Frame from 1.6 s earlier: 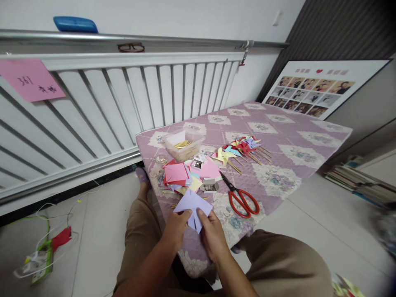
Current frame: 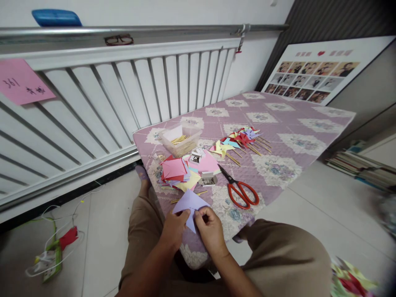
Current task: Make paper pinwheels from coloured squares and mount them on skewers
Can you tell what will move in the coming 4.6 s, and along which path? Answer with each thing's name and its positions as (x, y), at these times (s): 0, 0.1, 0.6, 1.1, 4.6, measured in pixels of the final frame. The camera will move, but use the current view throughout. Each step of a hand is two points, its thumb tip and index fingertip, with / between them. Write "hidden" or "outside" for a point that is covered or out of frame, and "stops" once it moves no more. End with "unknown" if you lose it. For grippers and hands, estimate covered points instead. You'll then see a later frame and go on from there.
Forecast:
lavender paper pinwheel: (191, 207) (191, 207) (191, 208) (178, 202) (197, 217)
left hand: (191, 210)/(189, 212) (192, 210)/(189, 212) (194, 211)/(191, 213) (180, 205)/(179, 207) (194, 217)/(194, 214)
right hand: (197, 211)/(199, 219) (197, 211)/(199, 219) (197, 212)/(199, 220) (207, 208)/(206, 208) (199, 219)/(209, 194)

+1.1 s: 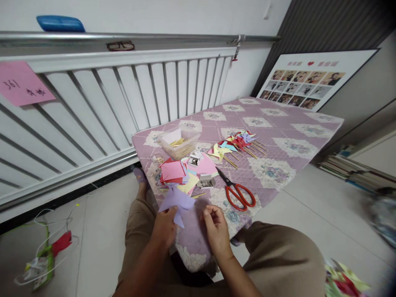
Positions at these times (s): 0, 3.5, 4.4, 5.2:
lavender paper pinwheel: (177, 204) (196, 218) (202, 210) (195, 215)
left hand: (179, 206)/(178, 208) (193, 218)/(193, 215) (204, 213)/(204, 213) (192, 215)/(193, 215)
right hand: (205, 210)/(205, 209) (198, 220)/(208, 195) (204, 211)/(218, 198) (219, 215)/(217, 206)

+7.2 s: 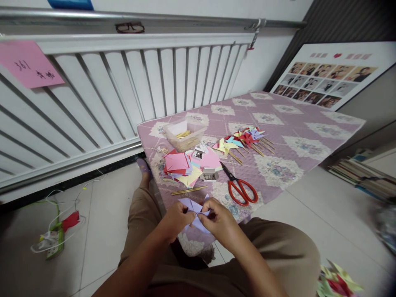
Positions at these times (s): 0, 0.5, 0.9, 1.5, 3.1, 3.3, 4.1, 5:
lavender paper pinwheel: (197, 214) (197, 214) (197, 214) (196, 211) (185, 197) (189, 195) stops
left hand: (196, 216)/(199, 217) (196, 217)/(199, 217) (197, 216)/(199, 217) (194, 213)/(197, 215) (185, 196)/(184, 198) (190, 195)/(189, 196) stops
right hand: (201, 214)/(204, 216) (202, 215)/(205, 219) (201, 215)/(204, 214) (199, 211)/(203, 183) (215, 187)/(213, 191) (213, 179)/(210, 182) (202, 177)/(203, 176) (210, 188)/(208, 191)

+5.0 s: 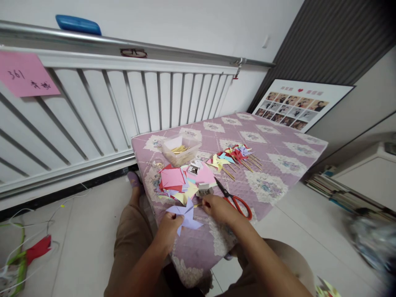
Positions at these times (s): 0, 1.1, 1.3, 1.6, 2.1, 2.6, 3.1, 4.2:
left hand: (185, 216)/(185, 215) (187, 217)/(186, 223) (186, 217)/(185, 223) (185, 217)/(184, 222) (186, 218)/(185, 224) stops
right hand: (207, 206)/(204, 209) (204, 211)/(202, 214) (204, 210)/(203, 215) (204, 210)/(204, 215) (193, 219)/(193, 223) (190, 220)/(189, 224) stops

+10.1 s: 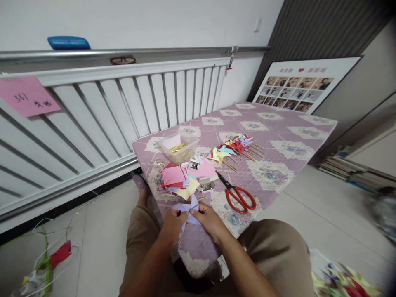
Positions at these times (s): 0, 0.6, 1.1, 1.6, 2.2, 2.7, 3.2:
lavender paper pinwheel: (189, 211) (183, 207) (184, 206) (193, 210) (201, 222) (199, 219) (196, 217)
wooden skewer: (188, 203) (188, 203) (188, 203) (188, 203) (188, 203) (190, 205) (229, 209)
small metal pin: (189, 212) (183, 207) (184, 206) (192, 210) (200, 222) (198, 219) (196, 217)
left hand: (190, 213)/(191, 215) (185, 206)/(184, 204) (186, 204)/(185, 204) (193, 208)/(194, 214) (197, 222)/(202, 221) (197, 219)/(202, 217) (195, 218)/(199, 214)
right hand: (189, 211)/(191, 212) (206, 201)/(203, 202) (206, 201)/(204, 200) (211, 201)/(208, 201) (210, 195)/(208, 194) (206, 199)/(203, 202) (242, 212)/(243, 211)

